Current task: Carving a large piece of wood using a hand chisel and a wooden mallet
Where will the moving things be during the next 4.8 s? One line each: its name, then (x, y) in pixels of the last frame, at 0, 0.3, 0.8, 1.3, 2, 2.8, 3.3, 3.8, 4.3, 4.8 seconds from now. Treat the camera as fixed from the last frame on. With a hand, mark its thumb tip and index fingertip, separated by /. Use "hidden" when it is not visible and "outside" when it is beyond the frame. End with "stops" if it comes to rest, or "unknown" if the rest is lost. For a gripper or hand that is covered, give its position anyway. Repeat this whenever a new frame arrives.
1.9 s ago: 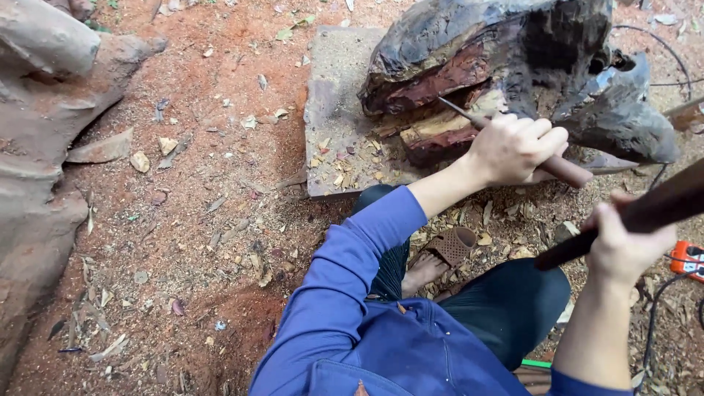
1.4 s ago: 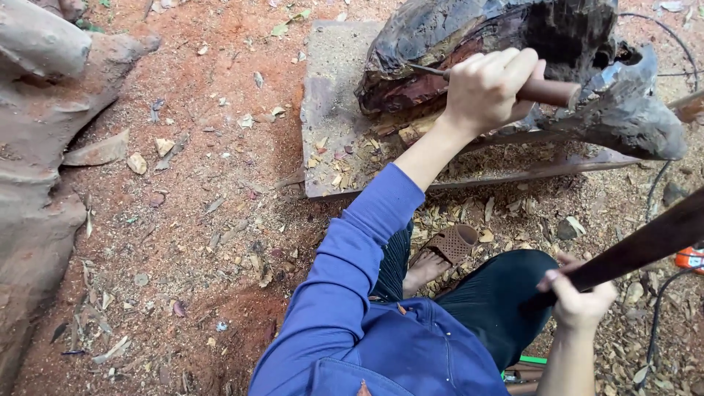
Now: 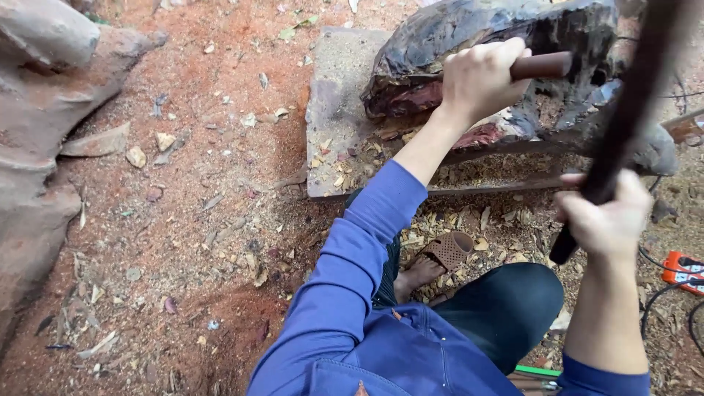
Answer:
wood-handled chisel: (491, 72) (493, 73) (482, 79) (464, 107) (477, 100) (472, 84) (475, 83) (469, 92) (417, 166) (464, 135)
dark wooden mallet: (629, 110) (598, 146) (578, 107) (569, 136) (654, 260) (622, 162) (629, 204) (616, 209) (554, 177) (618, 243)
left hand: (523, 54)/(513, 60) (524, 60)/(520, 59) (518, 67)/(505, 73) (525, 122)/(500, 108) (533, 97)/(511, 98) (507, 68)/(501, 77) (506, 76)/(501, 77) (497, 83)/(493, 91) (448, 163)/(435, 168) (516, 141)/(497, 138)
right hand: (568, 196)/(575, 180) (554, 193)/(549, 181) (545, 203)/(543, 185) (522, 219)/(525, 206) (582, 235)/(603, 239) (551, 205)/(557, 191) (582, 204)/(590, 196) (562, 209)/(567, 199) (494, 247)/(502, 241) (528, 269)/(539, 258)

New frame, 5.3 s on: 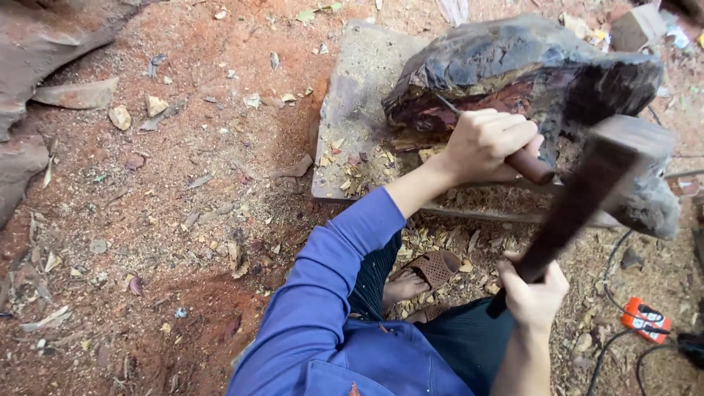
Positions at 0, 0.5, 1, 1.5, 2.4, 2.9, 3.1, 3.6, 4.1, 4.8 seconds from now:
wood-handled chisel: (493, 136) (500, 134) (501, 134) (516, 167) (525, 130) (503, 151) (479, 192) (516, 170) (519, 159) (518, 165)
dark wooden mallet: (581, 198) (632, 264) (623, 245) (638, 294) (621, 185) (614, 210) (627, 292) (641, 352) (620, 308) (639, 351)
left hand: (542, 147)/(524, 143) (537, 146)/(532, 135) (540, 146)/(531, 138) (570, 168)/(546, 175) (573, 111)/(552, 128) (548, 139)/(542, 138) (526, 187)/(508, 192) (546, 184)/(537, 180) (539, 169)/(542, 166) (572, 183)/(539, 175)
right hand: (504, 266)/(511, 255) (538, 256)/(554, 258) (507, 243)/(520, 249) (537, 303)/(556, 291) (569, 258)/(579, 239) (553, 273)/(568, 261) (543, 326)/(558, 321) (554, 318)/(569, 321) (533, 278)/(554, 276) (554, 304)/(575, 308)

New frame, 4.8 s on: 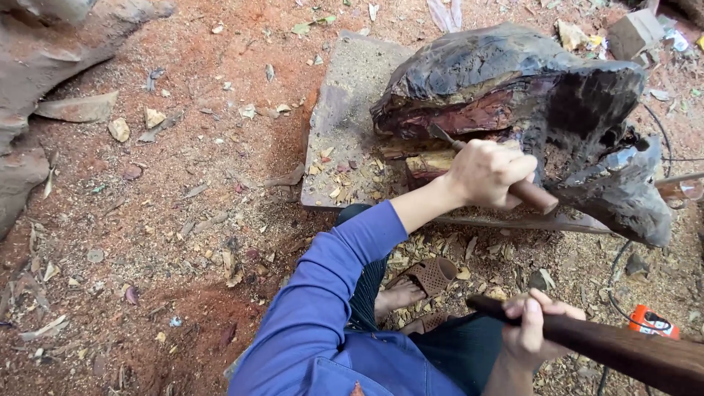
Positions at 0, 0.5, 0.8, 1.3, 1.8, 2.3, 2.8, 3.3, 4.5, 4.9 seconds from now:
wood-handled chisel: (493, 166) (488, 166) (486, 165) (482, 164) (478, 158) (446, 166) (494, 152) (490, 129) (467, 165) (467, 158)
dark wooden mallet: (616, 349) (581, 241) (603, 304) (545, 213) (551, 209) (526, 230) (616, 309) (583, 174) (607, 283) (551, 206)
left hand: (544, 183)/(513, 176) (525, 171)/(517, 171) (518, 171)/(512, 170) (512, 173)/(509, 168) (533, 175)/(502, 164) (491, 182)/(473, 181) (553, 156)/(534, 150) (538, 119)/(516, 123) (521, 200)/(498, 182) (498, 176)/(505, 156)
right hand: (534, 303)/(554, 307) (492, 259)/(504, 259) (515, 261)/(531, 266) (482, 263)/(480, 253) (491, 264)/(495, 255) (465, 272)/(469, 267) (518, 318)/(540, 304) (531, 245)/(539, 228) (514, 292)/(528, 282) (481, 262)/(488, 253)

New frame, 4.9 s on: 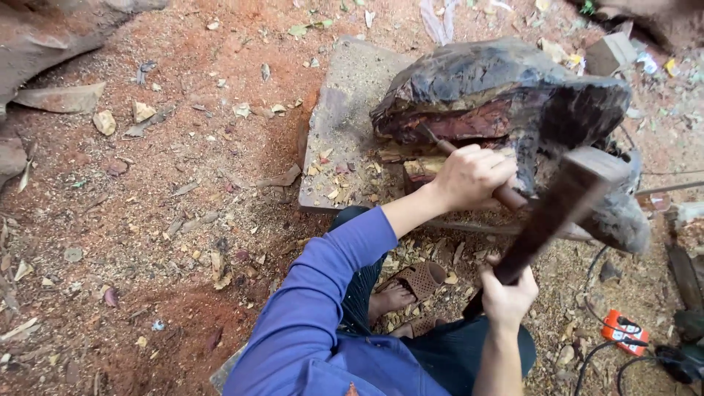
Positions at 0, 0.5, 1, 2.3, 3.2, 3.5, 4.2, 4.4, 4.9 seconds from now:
wood-handled chisel: (472, 167) (470, 171) (469, 168) (474, 166) (470, 157) (468, 160) (451, 158) (451, 185) (456, 180)
dark wooden mallet: (550, 218) (592, 295) (530, 216) (565, 274) (529, 212) (582, 356) (512, 220) (563, 279) (565, 342)
left hand: (501, 186)/(510, 167) (495, 192)/(490, 182) (490, 190)/(494, 176) (516, 169)/(500, 171) (519, 161)/(502, 157) (505, 156)/(490, 164) (486, 161)/(470, 166) (505, 231)/(473, 202) (494, 191)/(478, 193)
right hand: (481, 270)/(488, 261) (478, 262)/(498, 270) (478, 255)/(480, 262) (460, 281)/(474, 284) (467, 275)/(471, 280) (543, 314)/(554, 315) (452, 278)/(457, 284) (465, 301)/(474, 300) (471, 283)/(478, 289)

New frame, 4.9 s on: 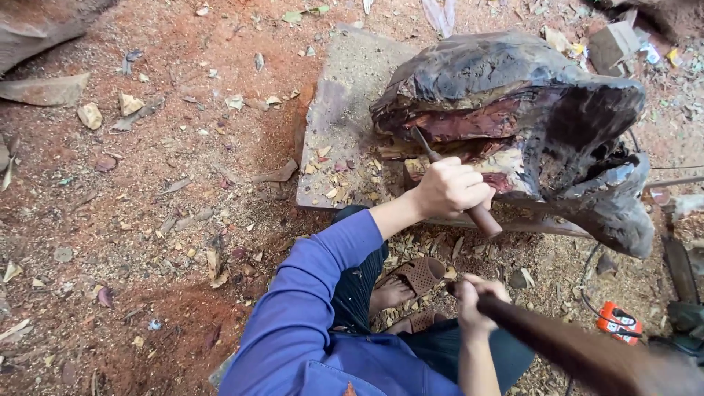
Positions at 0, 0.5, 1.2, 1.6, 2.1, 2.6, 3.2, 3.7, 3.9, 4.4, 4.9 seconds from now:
wood-handled chisel: (453, 180) (448, 178) (449, 180) (444, 176) (462, 200) (455, 172) (451, 179) (447, 169) (406, 155) (403, 250) (389, 255)
dark wooden mallet: (561, 344) (506, 231) (533, 297) (486, 232) (597, 324) (539, 263) (580, 317) (551, 301) (486, 231) (440, 368) (399, 372)
left hand: (493, 193)/(476, 195) (488, 194)/(469, 189) (487, 189)/(468, 190) (482, 184)/(465, 187) (507, 217)/(488, 215) (499, 183)/(478, 185) (494, 189)/(473, 191) (490, 184)/(469, 180) (457, 146)/(433, 152) (417, 277)/(411, 274) (390, 281)/(396, 275)
right hand: (467, 283)/(474, 290) (438, 268)/(446, 279) (431, 263)/(440, 275) (426, 266)/(432, 271) (481, 298)/(502, 293) (449, 277)/(458, 276) (465, 290)/(477, 290) (449, 263)/(456, 277) (433, 280)/(435, 281) (387, 333)/(397, 316) (362, 345)/(368, 327)

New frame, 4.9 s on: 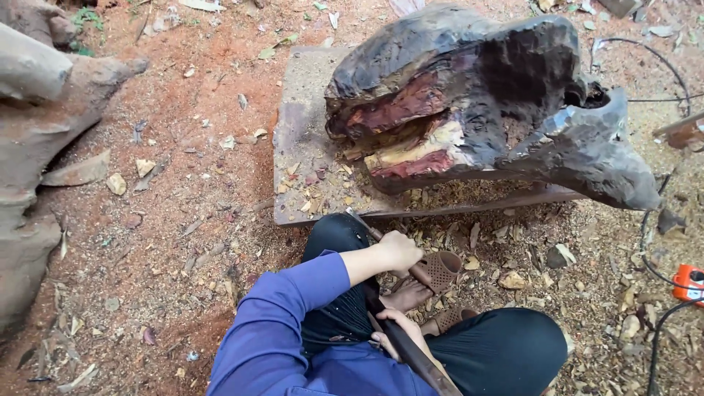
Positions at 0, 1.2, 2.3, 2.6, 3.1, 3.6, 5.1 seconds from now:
wood-handled chisel: (391, 244) (395, 247) (396, 246) (396, 246) (396, 245) (396, 245) (384, 225)
dark wooden mallet: (416, 358) (415, 351) (416, 350) (416, 349) (416, 349) (415, 349) (470, 345)
left hand: (396, 270)/(402, 262) (405, 269)/(410, 259) (403, 267)/(408, 260) (403, 268)/(409, 259) (404, 265)/(408, 258) (402, 263)/(408, 258) (403, 246)/(406, 239)
right hand: (376, 336)/(379, 318) (380, 336)/(383, 315) (381, 335)/(384, 314) (381, 334)/(384, 314) (380, 334)/(384, 313) (381, 334)/(384, 314) (403, 317)/(408, 304)

